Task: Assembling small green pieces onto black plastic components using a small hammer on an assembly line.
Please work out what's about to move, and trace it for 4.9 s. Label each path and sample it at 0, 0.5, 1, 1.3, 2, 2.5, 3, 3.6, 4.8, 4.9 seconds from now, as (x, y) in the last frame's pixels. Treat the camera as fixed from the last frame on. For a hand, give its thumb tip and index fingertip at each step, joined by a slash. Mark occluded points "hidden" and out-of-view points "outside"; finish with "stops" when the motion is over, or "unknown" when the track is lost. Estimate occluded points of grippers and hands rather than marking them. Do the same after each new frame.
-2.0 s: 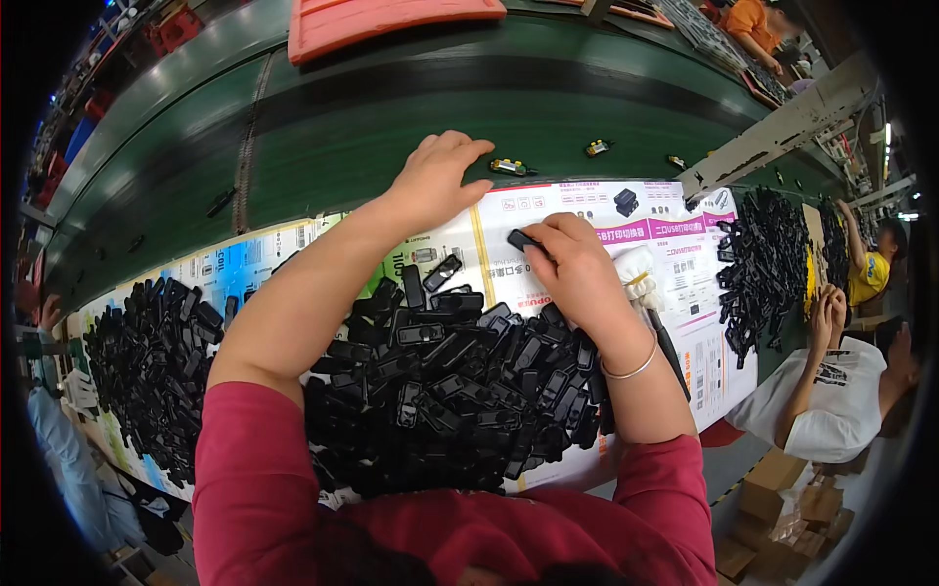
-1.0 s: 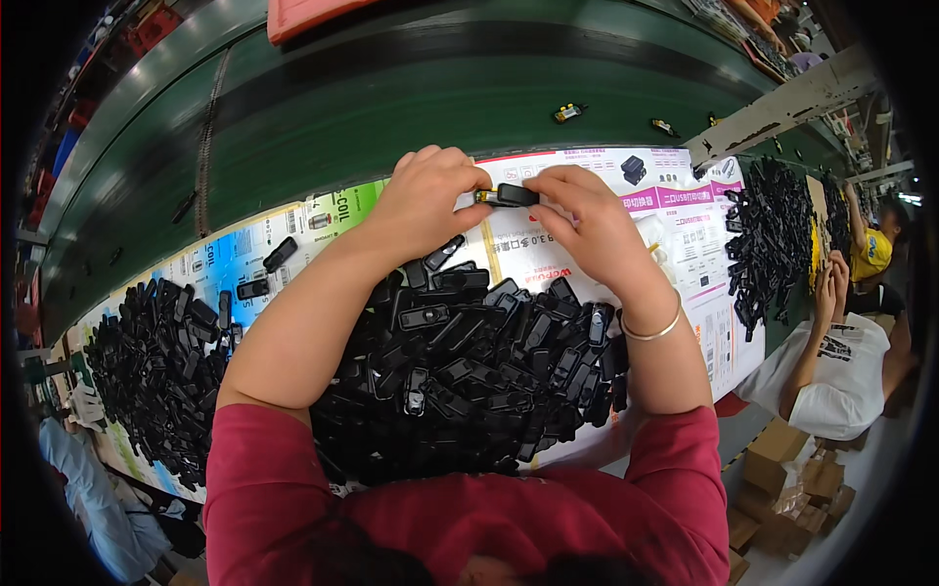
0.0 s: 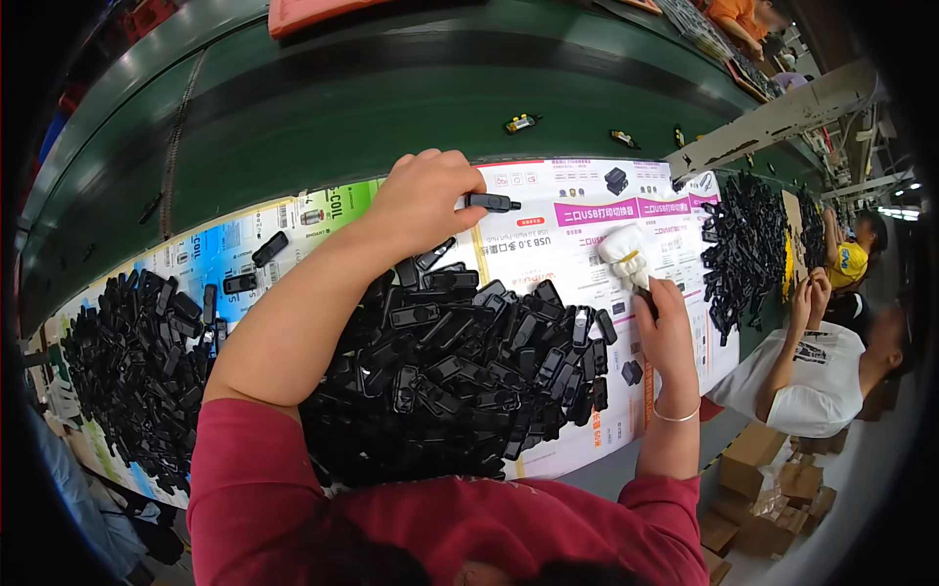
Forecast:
small hammer with white cloth-wrapped head: (637, 275) (579, 206) (603, 201) (613, 200) (613, 200) (613, 200) (613, 200) (601, 218) (614, 207) (614, 207)
black plug body with green circuit board: (491, 204) (495, 202) (490, 195) (356, 114) (236, 151) stops
black plug body with green circuit board: (521, 123) (521, 123) (521, 123) (521, 123) (497, 195) (488, 214) (486, 219) (492, 219) (349, 129) (349, 129)
black plug body with green circuit board: (624, 138) (624, 138) (624, 138) (624, 138) (624, 138) (624, 138) (624, 138) (624, 138) (624, 138) (467, 137)
black plastic cover: (490, 201) (494, 199) (494, 196) (357, 114) (236, 151) stops
black plastic cover: hidden hidden hidden hidden (559, 217) (544, 240) (491, 215) (490, 217) (349, 129) (349, 129)
left hand: (475, 215)/(475, 198) (474, 215)/(473, 197) (460, 199)/(457, 181) (344, 125)/(335, 106) (472, 201)/(471, 179) (465, 223)/(461, 200) (465, 228)/(463, 205) (472, 227)/(470, 204) (439, 148)/(440, 119) (445, 147)/(441, 123)
right hand: (635, 303)/(642, 276) (596, 234)/(586, 198) (606, 226)/(607, 200) (498, 279)/(489, 243) (558, 225)/(560, 212) (544, 245)/(533, 223) unknown

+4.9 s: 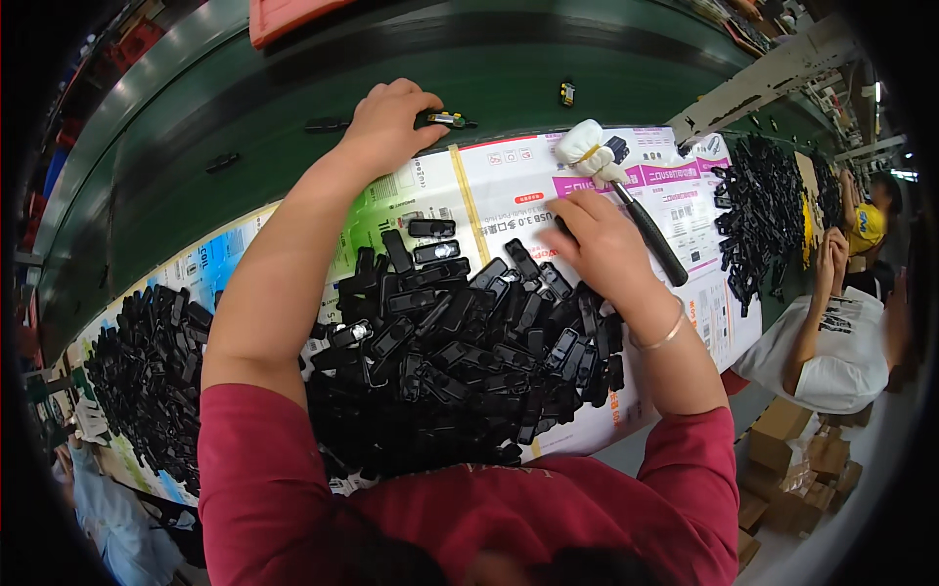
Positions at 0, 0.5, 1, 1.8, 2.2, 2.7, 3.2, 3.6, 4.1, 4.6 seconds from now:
small hammer with white cloth-wrapped head: (613, 179) (613, 179) (613, 179) (614, 186) (588, 191) (593, 180) (605, 177) stops
black plug body with green circuit board: (443, 119) (482, 195) (470, 196) (479, 195) (486, 195) (486, 196) (371, 120) (317, 137) stops
black plug body with green circuit board: (566, 92) (566, 92) (566, 92) (566, 92) (566, 92) (566, 92) (566, 92) (444, 117) (484, 212) (491, 209)
black plastic cover: (563, 226) (545, 212) (473, 193) (477, 193) (483, 192) (483, 194) (371, 120) (317, 137) stops
black plastic cover: hidden (519, 256) (519, 256) (519, 256) (519, 256) (519, 256) (525, 227) (530, 207) (495, 205) (487, 204)
left hand: (438, 132)/(433, 108) (463, 203)/(461, 179) (464, 206)/(462, 181) (467, 205)/(465, 183) (471, 207)/(468, 187) (469, 205)/(469, 184) (385, 123)/(369, 98) (434, 125)/(414, 113) (470, 220)/(468, 197) (477, 219)/(475, 193)
right hand: (554, 228)/(563, 200) (555, 231)/(556, 205) (493, 203)/(485, 183) (616, 215)/(617, 166) (616, 214)/(607, 177) (605, 214)/(596, 178) (537, 264)/(512, 253) (541, 218)/(532, 188) (515, 218)/(510, 193) (501, 218)/(493, 198)

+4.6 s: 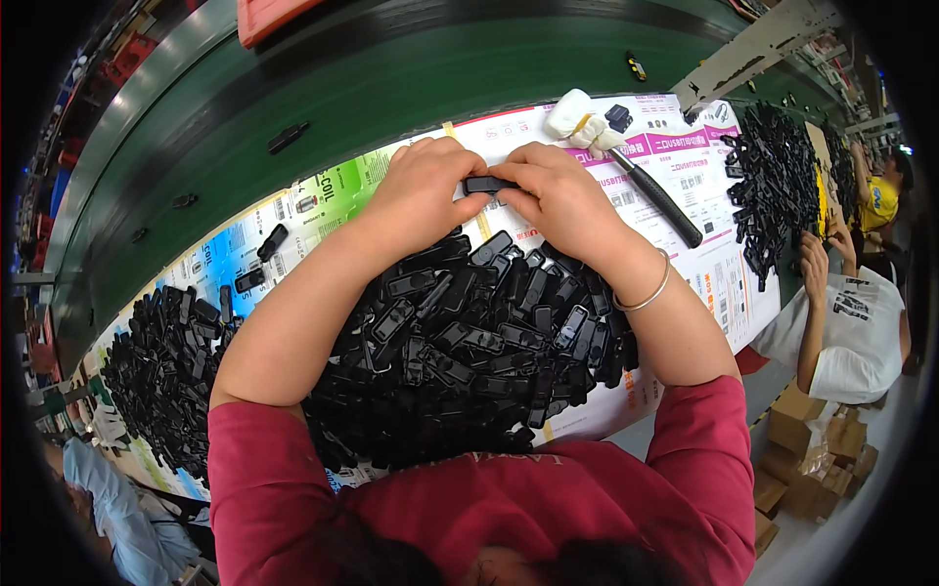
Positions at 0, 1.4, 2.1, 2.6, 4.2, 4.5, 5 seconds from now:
small hammer with white cloth-wrapped head: (610, 149) (628, 158) (631, 159) (631, 159) (631, 159) (620, 180) (585, 174)
black plug body with green circuit board: (486, 186) (504, 177) (221, 113) stops
black plug body with green circuit board: (635, 66) (635, 66) (635, 66) (635, 66) (481, 180) stops
black plastic cover: (489, 183) (499, 176) (221, 113) stops
black plastic cover: hidden (561, 257) (553, 249) (567, 222) (481, 178) stops
left hand: (479, 198)/(475, 172) (485, 195)/(481, 170) (367, 107)/(352, 63) (548, 87)/(517, 80) (473, 195)/(467, 173) stops
right hand: (503, 196)/(494, 176) (651, 198)/(646, 164) (571, 258)/(558, 226) (567, 225)/(558, 199) (549, 184)/(549, 140) (638, 208)/(637, 178) (617, 208)/(593, 168)

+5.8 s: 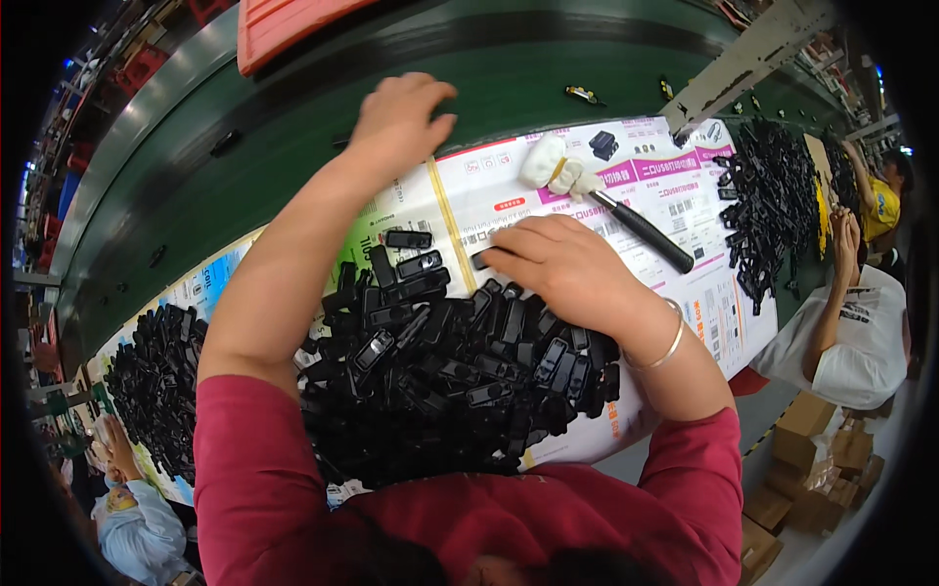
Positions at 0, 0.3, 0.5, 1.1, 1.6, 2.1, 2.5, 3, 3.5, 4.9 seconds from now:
small hammer with white cloth-wrapped head: (594, 192) (594, 192) (594, 192) (594, 192) (594, 192) (593, 205) (562, 211) (595, 194) stops
black plug body with green circuit board: (582, 94) (582, 94) (554, 87) (450, 227) (459, 226) (476, 221) (479, 222) (428, 179) (238, 182) (238, 182)
black plug body with green circuit board: (666, 88) (666, 88) (666, 88) (666, 88) (666, 88) (666, 88) (666, 88) (666, 88) (666, 88) (471, 220)
black plastic cover: (483, 259) (517, 266) (520, 261) (500, 207) (483, 215) (482, 215) (481, 217) (425, 177) (238, 182) (238, 182)
left hand: (448, 120)/(449, 90) (553, 112)/(556, 78) (544, 105)/(539, 91) (459, 233)/(458, 206) (462, 236)/(461, 208) (464, 237)/(462, 212) (464, 236)/(460, 211) (410, 195)/(407, 174) (474, 105)/(456, 83) (458, 232)/(452, 209)
right hand: (523, 277)/(496, 258) (549, 277)/(516, 257) (549, 276)/(509, 261) (518, 233)/(516, 206) (496, 231)/(493, 208) (612, 227)/(610, 199) (604, 235)/(571, 203) (605, 248)/(593, 219) (524, 337)/(505, 323) (492, 231)/(489, 206)

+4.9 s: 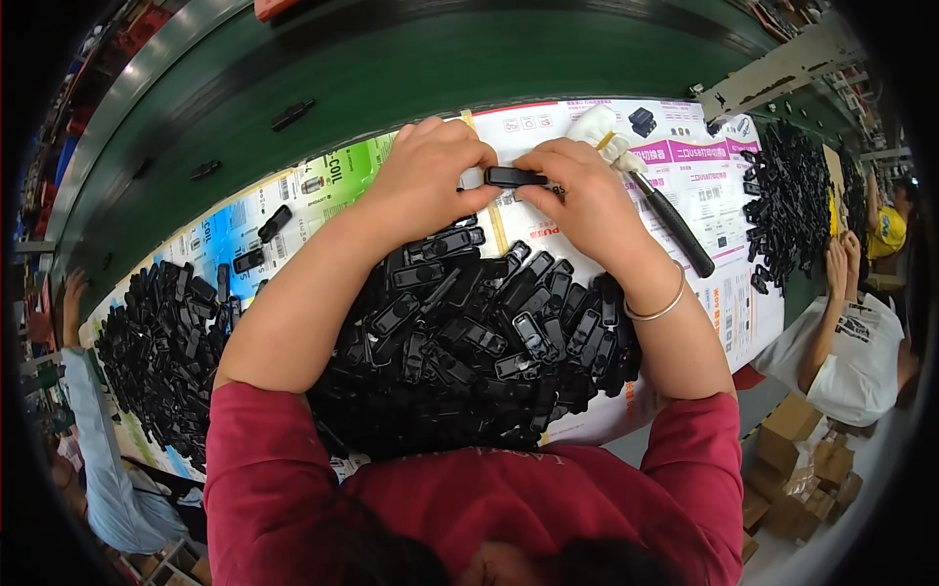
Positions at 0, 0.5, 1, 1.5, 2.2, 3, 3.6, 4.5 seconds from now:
small hammer with white cloth-wrapped head: (631, 168) (631, 168) (591, 183) (639, 166) (656, 149) (660, 156) (645, 170) (645, 170)
black plug body with green circuit board: (509, 179) (513, 178) (504, 179) (458, 129) (250, 160) stops
black plastic cover: (512, 176) (509, 175) (502, 177) (456, 127) (250, 160) stops
left hand: (486, 192)/(483, 168) (491, 189)/(490, 164) (493, 192)/(488, 169) (446, 141)/(436, 117) (238, 401)/(238, 391) (337, 374)/(316, 329) (436, 333)/(442, 255) (504, 87)/(509, 67)
right hand: (524, 194)/(523, 168) (588, 181)/(596, 148) (639, 216)/(615, 179) (651, 198)/(645, 169) (666, 185)/(672, 158) (665, 187)/(672, 161) (564, 209)/(536, 174) (529, 187)/(531, 175)

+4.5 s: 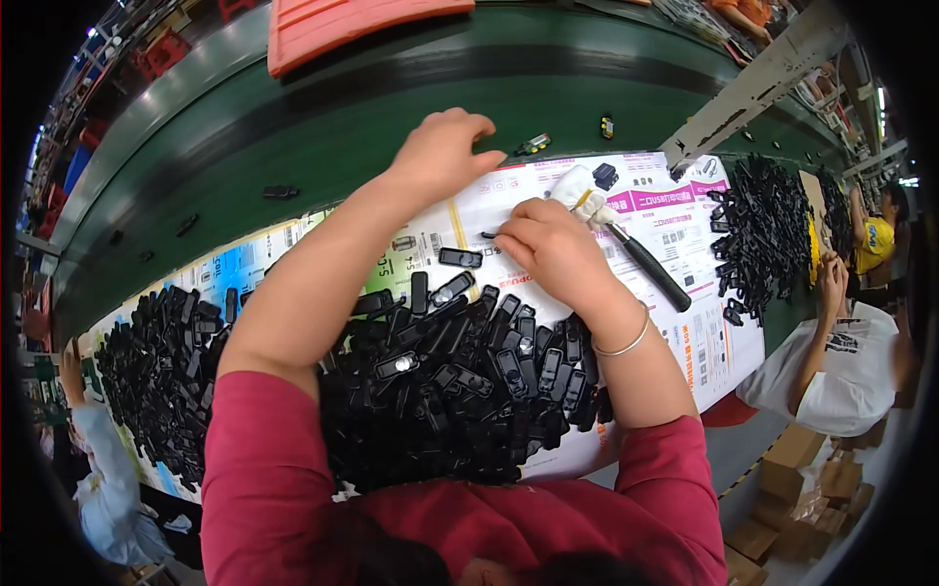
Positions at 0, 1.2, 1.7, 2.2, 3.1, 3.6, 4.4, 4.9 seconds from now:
small hammer with white cloth-wrapped head: (609, 223) (609, 223) (609, 223) (609, 223) (532, 206) (549, 220) stops
black plug body with green circuit board: (534, 144) (416, 160) (399, 240) (396, 241) (406, 240) (403, 239) (290, 173) (290, 173)
black plug body with green circuit board: (606, 127) (606, 127) (606, 127) (606, 127) (606, 127) (606, 127) (454, 137) (435, 234)
black plastic cover: (491, 236) (451, 240) (395, 236) (391, 239) (401, 239) (400, 238) (290, 173) (290, 173)
black plastic cover: hidden hidden hidden hidden hidden hidden (521, 289) (531, 248)
left hand: (484, 152)/(488, 133) (421, 177)/(414, 157) (424, 250)/(421, 227) (430, 248)/(428, 223) (428, 249)/(425, 226) (423, 243)/(418, 223) (465, 155)/(440, 136) (433, 245)/(436, 216)
right hand: (503, 243)/(506, 232) (485, 255)/(484, 239) (459, 246)/(452, 221) (458, 247)/(450, 221) (560, 230)/(538, 191) (571, 236)/(559, 202) (540, 296)/(519, 273) (540, 266)/(538, 237)

